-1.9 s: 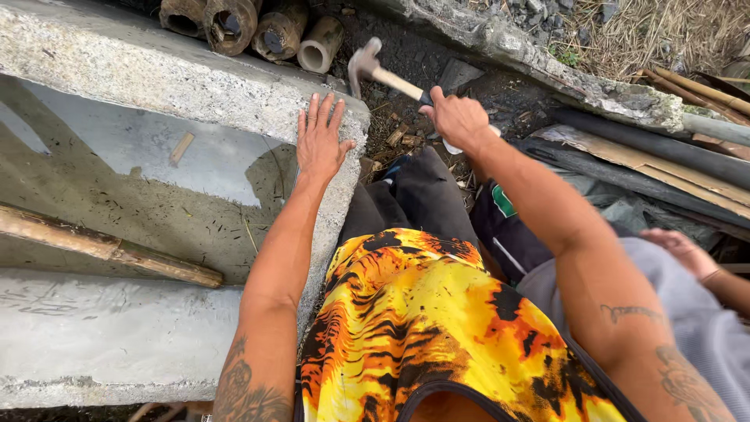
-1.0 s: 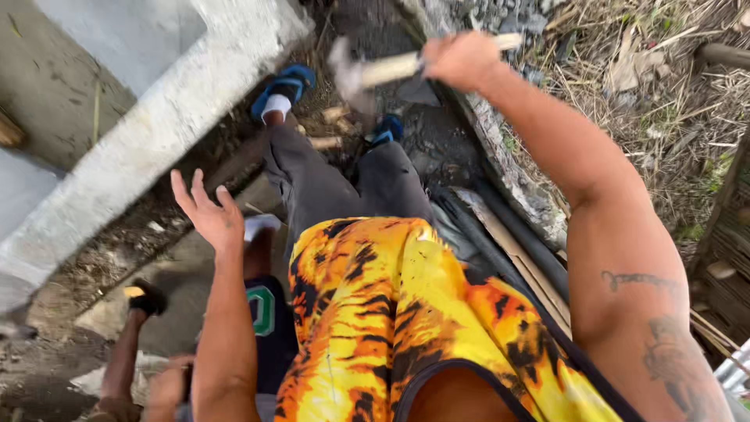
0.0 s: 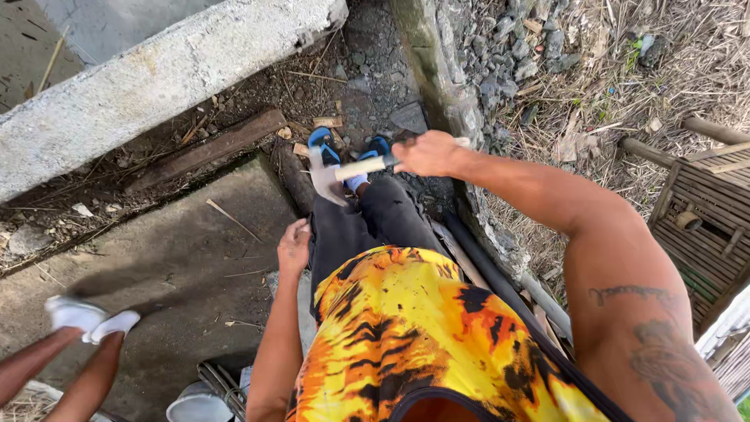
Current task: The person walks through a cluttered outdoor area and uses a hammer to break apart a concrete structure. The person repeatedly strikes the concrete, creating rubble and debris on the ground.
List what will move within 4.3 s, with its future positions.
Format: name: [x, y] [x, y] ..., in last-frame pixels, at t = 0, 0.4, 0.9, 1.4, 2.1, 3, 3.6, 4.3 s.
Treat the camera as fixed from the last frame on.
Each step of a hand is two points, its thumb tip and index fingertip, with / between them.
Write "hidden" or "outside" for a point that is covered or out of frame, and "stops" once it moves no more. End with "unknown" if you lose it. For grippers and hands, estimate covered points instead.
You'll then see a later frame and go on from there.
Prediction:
claw hammer with wooden handle: [369, 165] [404, 89] [415, 74] [418, 67] [371, 153] [432, 96] [397, 100] [403, 142]
left hand: [309, 213]/[305, 204] [287, 250]/[285, 245] [286, 272]/[281, 267] [294, 284]/[293, 282] [303, 241]/[302, 237] [302, 245]/[297, 244] [303, 257]/[303, 259] [306, 276]/[310, 272]
right hand: [401, 157]/[418, 139] [416, 114]/[435, 112] [416, 97]/[435, 97] [420, 90]/[439, 92] [413, 139]/[429, 125] [435, 121]/[453, 123] [416, 130]/[433, 122] [427, 127]/[448, 110]

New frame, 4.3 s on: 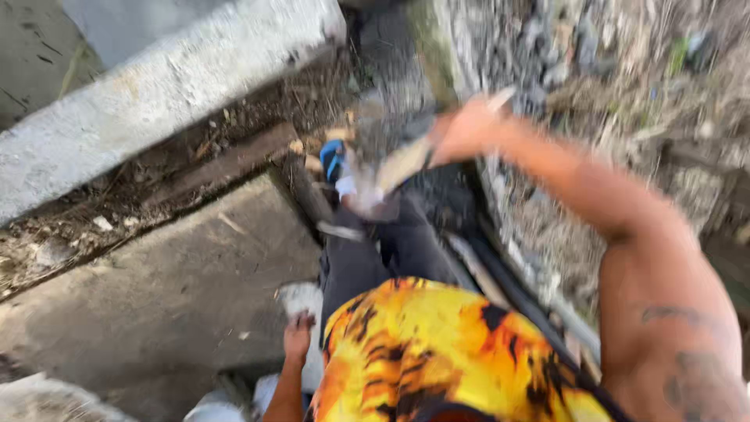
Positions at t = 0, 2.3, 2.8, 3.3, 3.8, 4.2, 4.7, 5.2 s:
claw hammer with wooden handle: [408, 161] [381, 149] [442, 55] [373, 126] [453, 67] [463, 31] [367, 276] [332, 285]
right hand: [433, 144]/[457, 125] [378, 163]/[390, 156] [439, 70]/[452, 80] [378, 135]/[390, 135] [444, 82]/[433, 92] [460, 40]/[444, 33] [384, 248]/[384, 249] [335, 275]/[335, 275]

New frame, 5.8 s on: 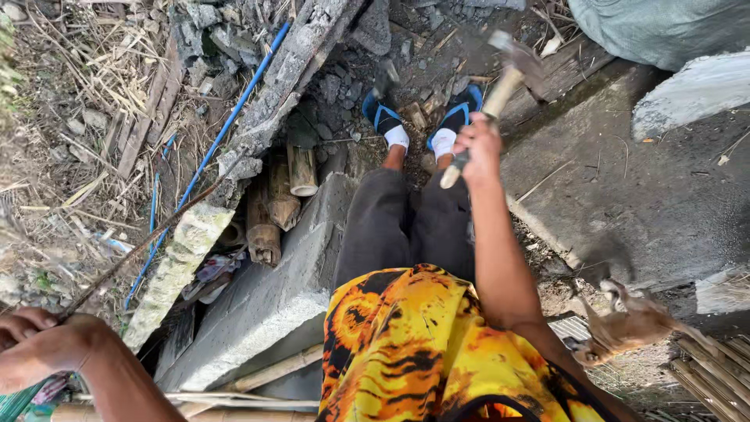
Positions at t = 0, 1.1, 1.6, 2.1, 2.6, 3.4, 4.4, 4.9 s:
claw hammer with wooden handle: [496, 103] [641, 211] [540, 78] outside outside outside [569, 158] [509, 28]
left hand: [7, 343]/[22, 337] [368, 185]/[366, 176] [371, 177]/[367, 173] [371, 170]/[365, 166] [366, 163]/[362, 159] [368, 159]/[363, 157] [361, 165]/[355, 162] [363, 164]/[358, 160]
right hand: [480, 114]/[477, 115] [687, 212]/[672, 204] [534, 87]/[516, 84] outside outside outside [585, 132]/[571, 120] [486, 41]/[479, 41]

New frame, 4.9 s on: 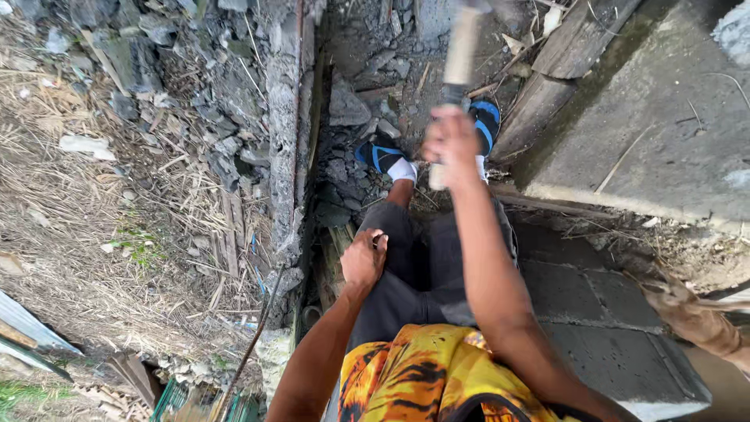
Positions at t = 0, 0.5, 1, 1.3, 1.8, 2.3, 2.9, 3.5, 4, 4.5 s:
claw hammer with wooden handle: [458, 68] [354, 73] [477, 113] [382, 62] [354, 58] [340, 66] [338, 86] [337, 123] [508, 145] [593, 133]
right hand: [439, 93]/[432, 96] [331, 59]/[325, 82] [458, 71]/[435, 77] [369, 81]/[361, 92] [325, 68]/[327, 74] [325, 66]/[327, 76] [333, 98]/[323, 114] [315, 111]/[308, 127] [492, 95]/[481, 95] [562, 115]/[557, 122]

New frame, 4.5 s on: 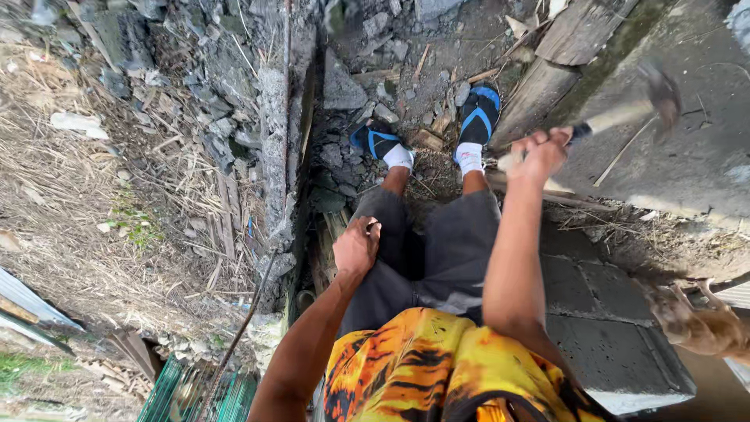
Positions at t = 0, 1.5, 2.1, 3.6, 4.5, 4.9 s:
claw hammer with wooden handle: [598, 122] [314, 98] [423, 146] [375, 113] [433, 167] [498, 130]
left hand: [378, 226]/[375, 223] [379, 229]/[376, 225] [385, 237]/[381, 236] [389, 241]/[384, 241] stops
right hand: [567, 101]/[561, 109] [299, 100]/[299, 113] [399, 112]/[385, 124] [372, 137]/[362, 145] [402, 137]/[384, 141] [480, 138]/[474, 142]

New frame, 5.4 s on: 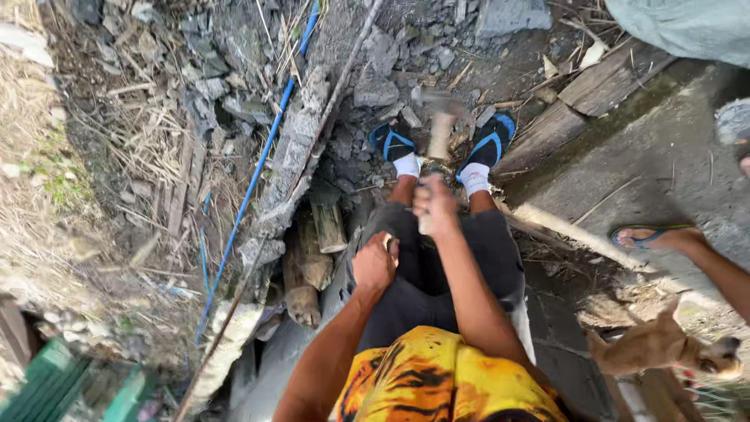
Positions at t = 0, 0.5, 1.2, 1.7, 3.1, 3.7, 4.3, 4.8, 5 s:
claw hammer with wooden handle: [439, 143] [353, 130] [443, 117] [430, 33] [606, 145] [636, 150] [609, 94] [533, 69] [664, 131]
left hand: [396, 240]/[389, 241] [395, 242]/[390, 241] [414, 233]/[411, 234] [411, 219]/[407, 220] [378, 216]/[373, 215] [374, 211]/[368, 212] stops
right hand: [440, 156]/[419, 167] [350, 147]/[343, 162] [443, 137]/[433, 139] [412, 61]/[409, 71] [568, 120]/[556, 118] [608, 143]/[597, 146] [580, 94]/[565, 106] [502, 90]/[498, 97] [629, 76]/[620, 78]

